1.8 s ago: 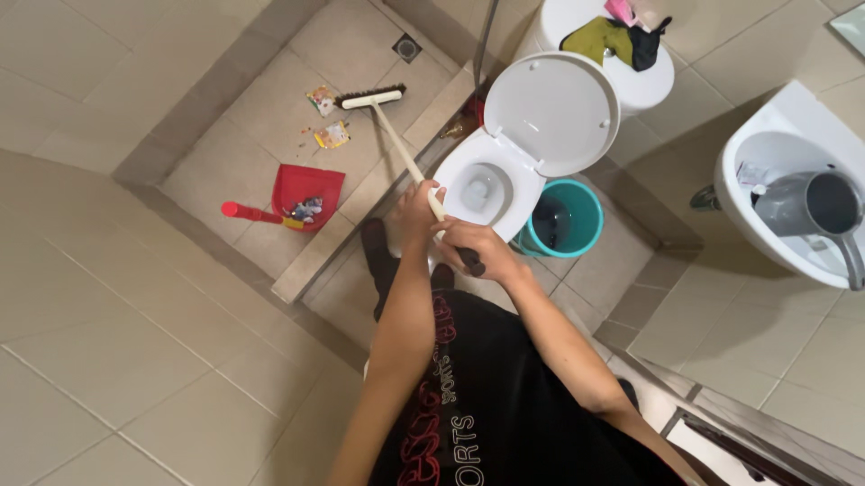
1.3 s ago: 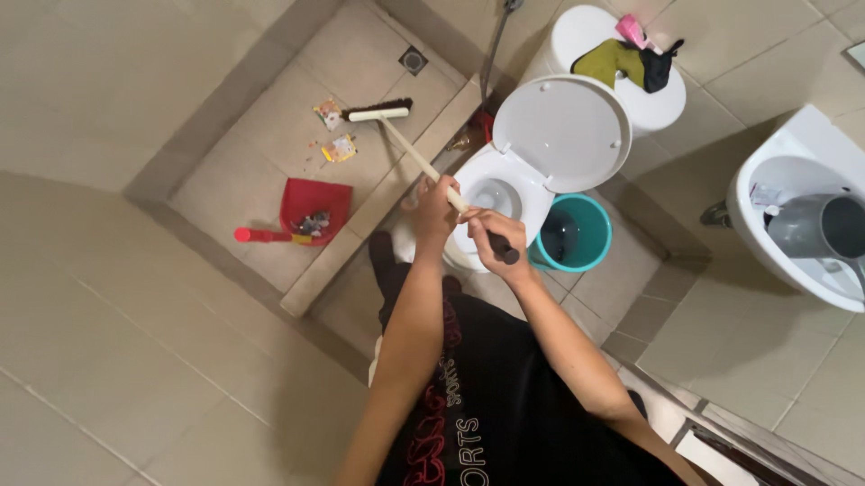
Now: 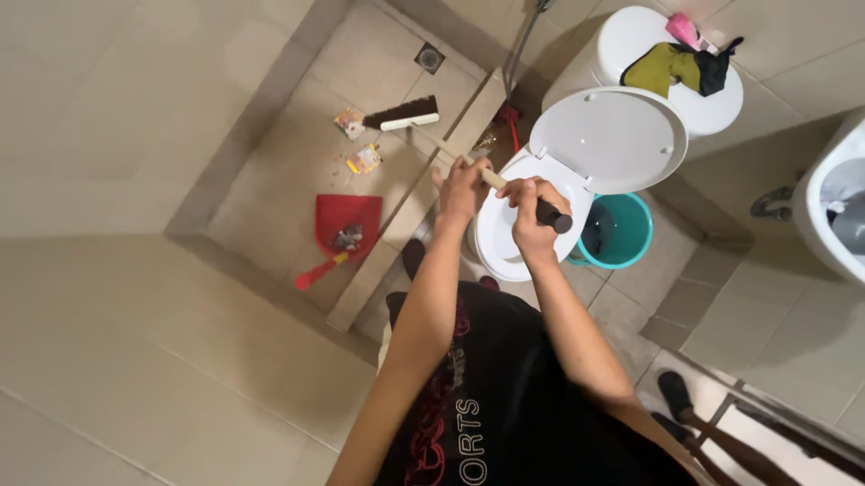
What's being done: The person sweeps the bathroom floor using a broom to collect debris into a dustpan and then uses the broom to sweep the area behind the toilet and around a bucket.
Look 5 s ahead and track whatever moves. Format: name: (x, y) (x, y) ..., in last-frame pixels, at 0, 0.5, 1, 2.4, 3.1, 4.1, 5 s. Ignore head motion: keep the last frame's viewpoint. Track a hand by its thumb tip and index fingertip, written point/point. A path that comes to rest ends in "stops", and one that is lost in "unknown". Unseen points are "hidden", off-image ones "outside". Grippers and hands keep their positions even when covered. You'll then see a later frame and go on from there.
cream-handled broom with dark bristles: (457, 157) (464, 208) (466, 250) (369, 129) (392, 153) (449, 220) (433, 201)
white multicolored sachet wrapper: (350, 123) (350, 123) (350, 123) (350, 123) (350, 123) (375, 194) (361, 173)
left hand: (488, 181)/(489, 173) (495, 217)/(491, 212) (497, 243)/(493, 241) (421, 154)/(409, 155) (434, 203)/(430, 178) (484, 257)/(465, 224) (470, 250)/(451, 212)
right hand: (528, 180)/(519, 201) (520, 266)/(519, 282) (527, 319)/(527, 331) (398, 195)/(403, 201) (443, 241)/(439, 232) (510, 294)/(505, 280) (492, 277)/(489, 267)

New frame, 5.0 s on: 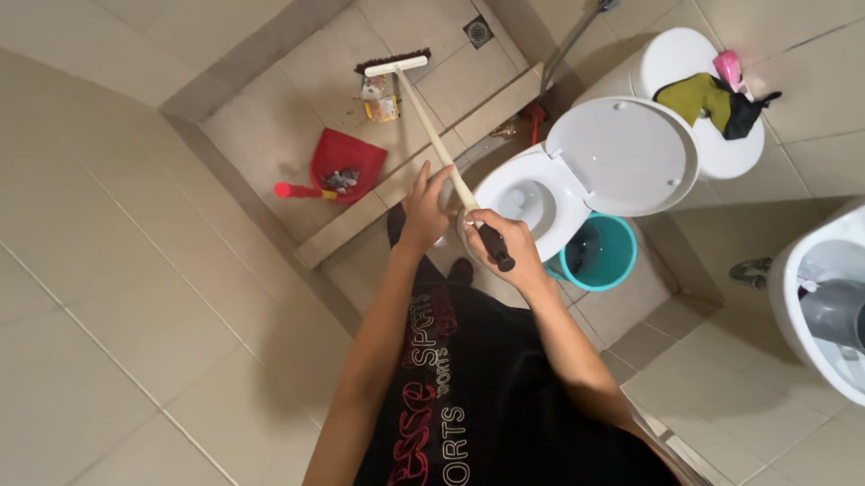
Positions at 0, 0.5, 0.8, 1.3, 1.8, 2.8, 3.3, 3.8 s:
cream-handled broom with dark bristles: (437, 143) (420, 112) (414, 102) (406, 111) (408, 113) (440, 183) (443, 182) (425, 136)
left hand: (456, 212)/(451, 166) (438, 164)/(441, 118) (450, 153)/(448, 116) (439, 154)/(436, 140) (444, 145)/(433, 124) (482, 201)/(441, 186) (480, 205)/(446, 189) (457, 157)/(443, 164)
right hand: (470, 229)/(470, 219) (434, 177)/(433, 170) (423, 161)/(423, 155) (403, 167)/(400, 156) (407, 187)/(420, 150) (457, 276)/(467, 246) (465, 273)/(473, 243) (454, 210)/(446, 197)

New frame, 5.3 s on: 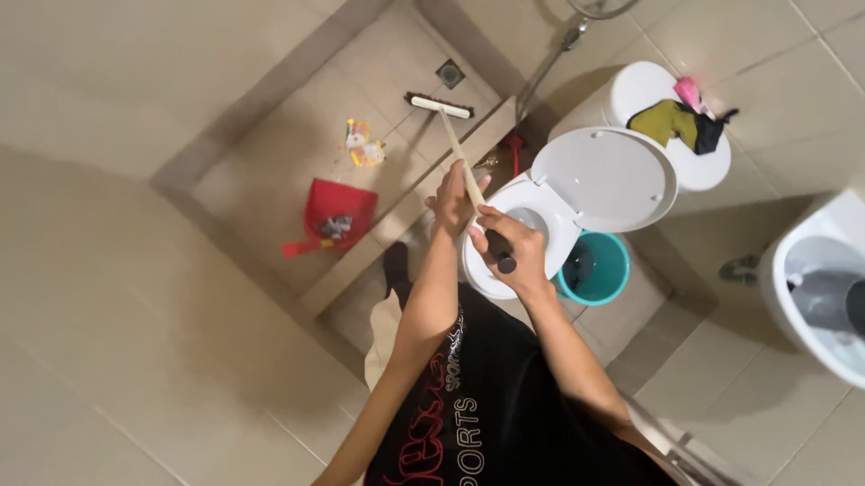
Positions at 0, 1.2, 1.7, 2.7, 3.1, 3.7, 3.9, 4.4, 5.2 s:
cream-handled broom with dark bristles: (464, 165) (459, 225) (412, 177) (383, 159) (394, 181) (426, 233) (435, 250) (437, 259) (406, 194)
left hand: (487, 182)/(459, 162) (485, 216)/(465, 209) (446, 181)/(436, 175) (417, 183)/(408, 172) (425, 196)/(412, 183) (453, 237)/(439, 226) (461, 252)/(444, 240) (468, 256)/(446, 244) (440, 199)/(426, 189)
right hand: (471, 229)/(481, 224) (508, 307)/(509, 303) (438, 246)/(438, 240) (386, 236)/(384, 221) (403, 265)/(399, 248) (464, 336)/(457, 317) (481, 348)/(470, 332) (490, 364)/(479, 345) (443, 255)/(435, 244)

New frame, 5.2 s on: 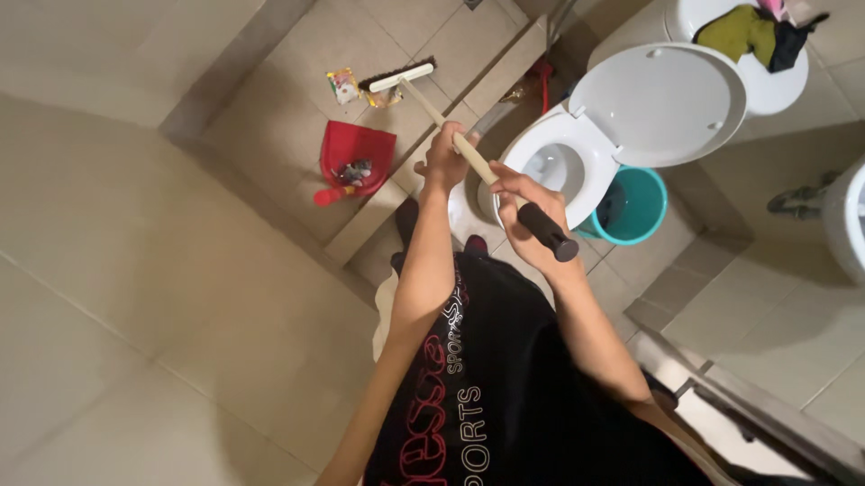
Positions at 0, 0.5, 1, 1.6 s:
cream-handled broom with dark bristles: (450, 132) (439, 110) (431, 114) (445, 153)
left hand: (479, 138)/(462, 128) (470, 110)/(460, 113) (456, 120)/(446, 117) (463, 136)/(451, 138)
right hand: (507, 199)/(496, 187) (502, 155)/(483, 133) (473, 159)/(456, 142) (522, 225)/(500, 208)

